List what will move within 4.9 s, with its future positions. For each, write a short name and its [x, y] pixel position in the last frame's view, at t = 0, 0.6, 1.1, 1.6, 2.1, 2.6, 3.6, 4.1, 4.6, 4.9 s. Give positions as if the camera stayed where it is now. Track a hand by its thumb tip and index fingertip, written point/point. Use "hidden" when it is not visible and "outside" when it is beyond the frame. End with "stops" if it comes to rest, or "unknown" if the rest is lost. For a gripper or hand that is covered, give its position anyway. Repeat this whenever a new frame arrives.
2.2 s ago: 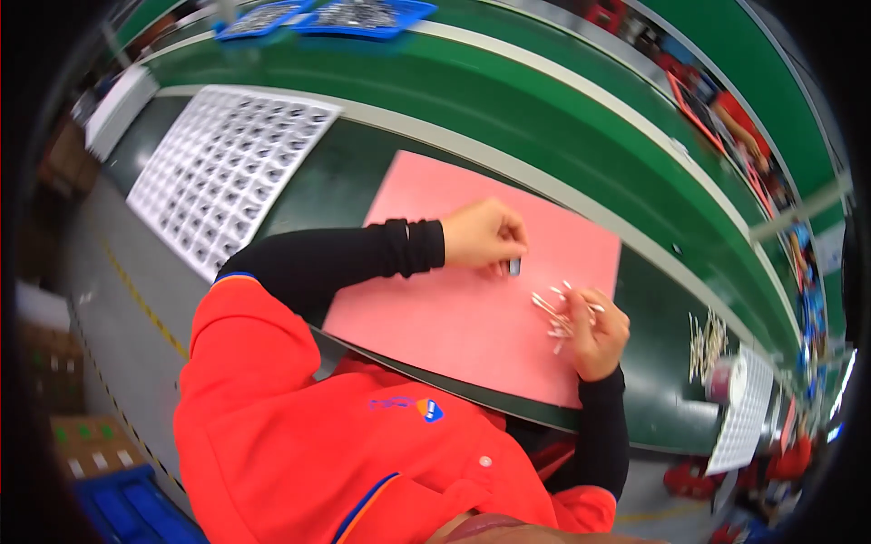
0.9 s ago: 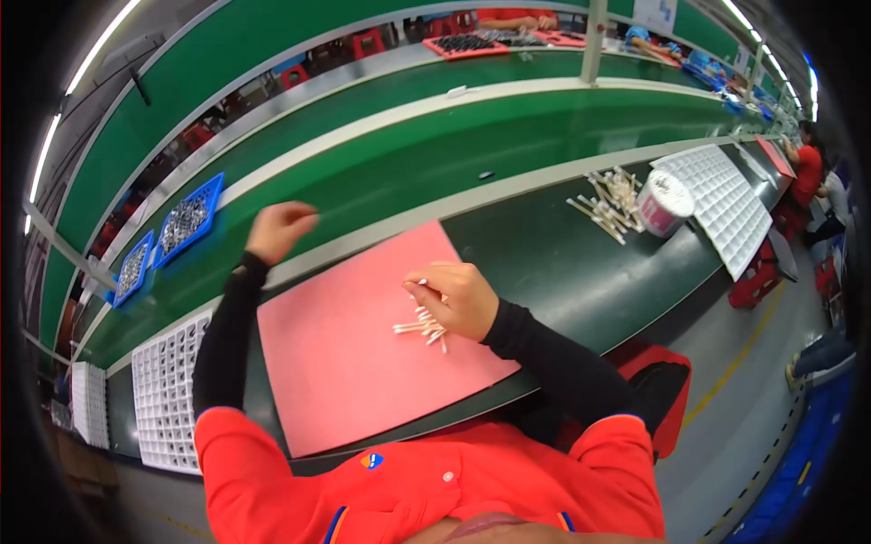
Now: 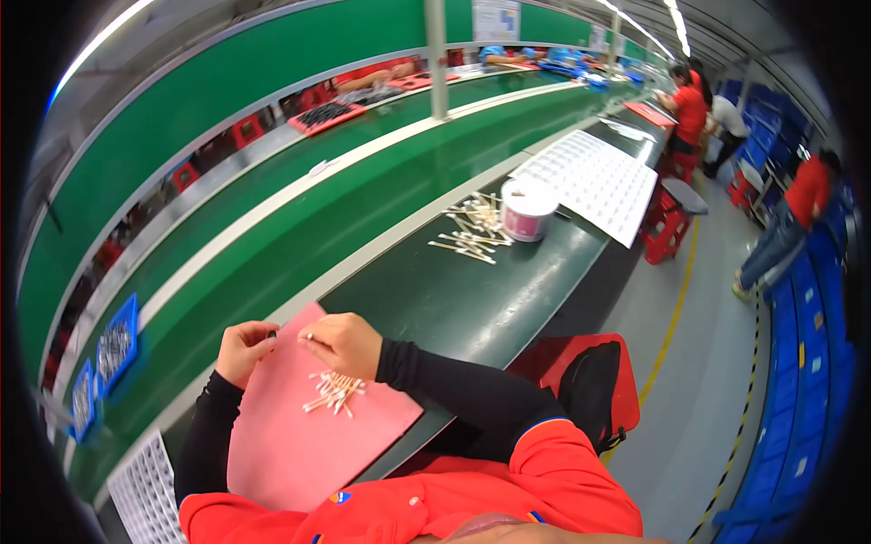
white-tipped cotton swab: [306, 337] [309, 394] [313, 395] [308, 373] [316, 369] [309, 353] [319, 330] stops
small silver-gray part: [271, 335] [281, 408] [286, 407] [270, 413] hidden hidden hidden hidden hidden hidden
left hand: [275, 339]/[279, 329] [301, 386]/[304, 386] [305, 387]/[308, 388] [291, 386]/[293, 386] [142, 535]/[142, 537] [133, 535]/[133, 539] [163, 506]/[189, 522] [193, 498]/[235, 536] [170, 516]/[148, 539] outside
right hand: [307, 344]/[308, 338] [307, 394]/[304, 397] [310, 398]/[310, 399] [308, 373]/[306, 375] [312, 369]/[313, 372] [302, 359]/[304, 359] [314, 334]/[315, 334] [314, 336]/[315, 334] [311, 340]/[319, 341] [313, 336]/[314, 335]

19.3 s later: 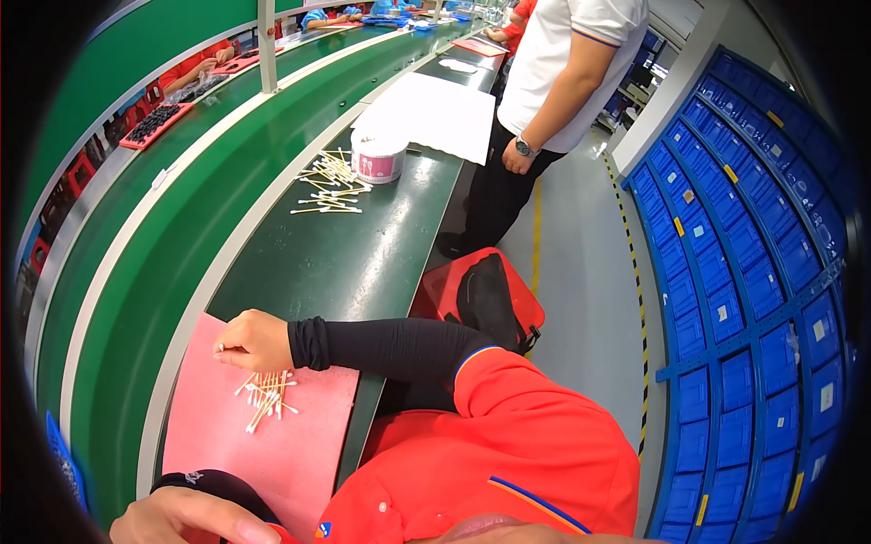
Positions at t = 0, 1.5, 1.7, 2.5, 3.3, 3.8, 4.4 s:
white-tipped cotton swab: [219, 348] [219, 347] [218, 349] [228, 351] [222, 363] [221, 344] [232, 313]
right hand: [220, 360]/[227, 357] [221, 358]/[227, 356] [222, 361]/[224, 358] [230, 347]/[227, 346] [224, 373]/[225, 368] [218, 353]/[221, 351] [229, 322]/[227, 321]

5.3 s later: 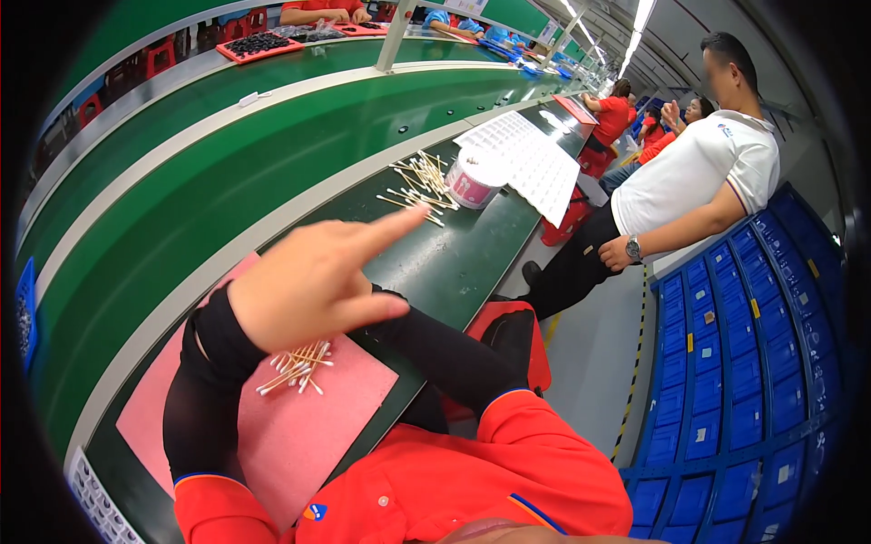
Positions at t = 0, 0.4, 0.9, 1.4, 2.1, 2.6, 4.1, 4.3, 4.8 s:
white-tipped cotton swab: [294, 267] [296, 267] [297, 266] [296, 266] [295, 265] hidden [379, 185] [378, 185] [362, 200]
small silver-gray part: [403, 129] [403, 129] [403, 129] [403, 129] [403, 129] [403, 129] hidden hidden [265, 268]
left hand: [393, 307]/[415, 206] [417, 358]/[465, 259] [414, 355]/[466, 261] [410, 353]/[463, 261] [408, 354]/[459, 261] [406, 356]/[451, 260] [344, 149]/[342, 147] [339, 146]/[341, 147] [250, 247]/[253, 246]

